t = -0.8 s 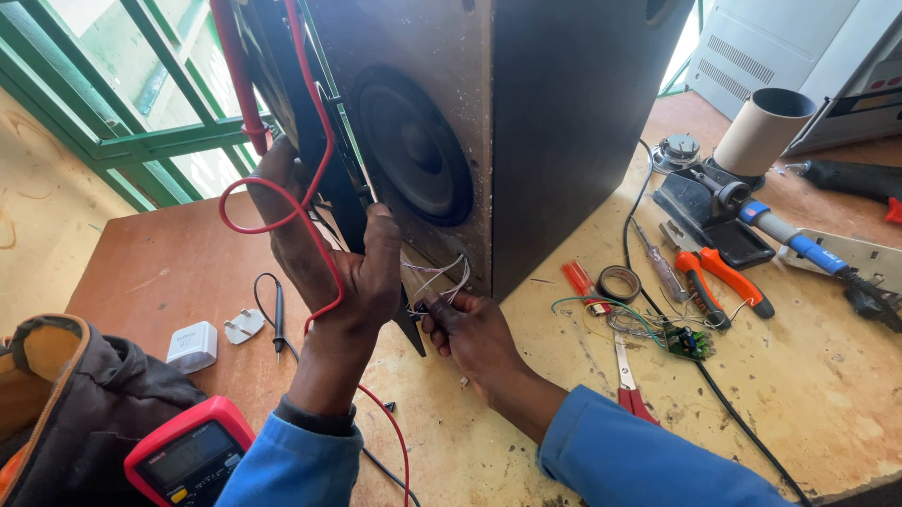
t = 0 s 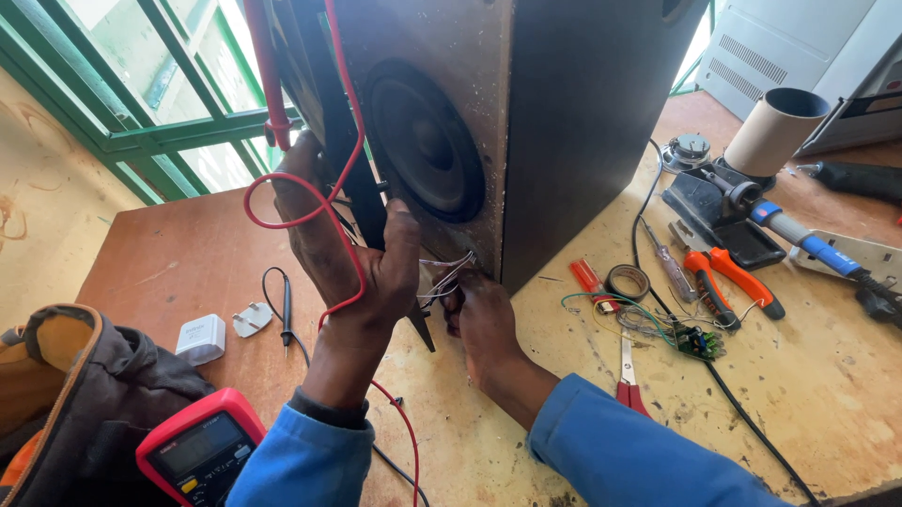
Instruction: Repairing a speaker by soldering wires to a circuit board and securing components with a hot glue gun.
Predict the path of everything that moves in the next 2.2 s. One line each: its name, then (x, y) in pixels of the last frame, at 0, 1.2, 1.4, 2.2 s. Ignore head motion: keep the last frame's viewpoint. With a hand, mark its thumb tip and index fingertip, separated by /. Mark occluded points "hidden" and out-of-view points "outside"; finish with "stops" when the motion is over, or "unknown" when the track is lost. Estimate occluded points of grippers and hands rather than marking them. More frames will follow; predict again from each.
black speaker front panel: (335, 130) (372, 135) (380, 135) (375, 130)
red multimeter test lead: (324, 204) (386, 241) (392, 241) (386, 232)
bundle of thin white wires: (447, 277) (464, 268) (469, 270) (464, 258)
left hand: (375, 213)/(329, 163) (439, 197)/(338, 173) (440, 200)/(341, 175) (435, 197)/(350, 159)
right hand: (461, 276)/(440, 287) (459, 290)/(452, 312) (457, 287)/(449, 306) (465, 263)/(441, 266)

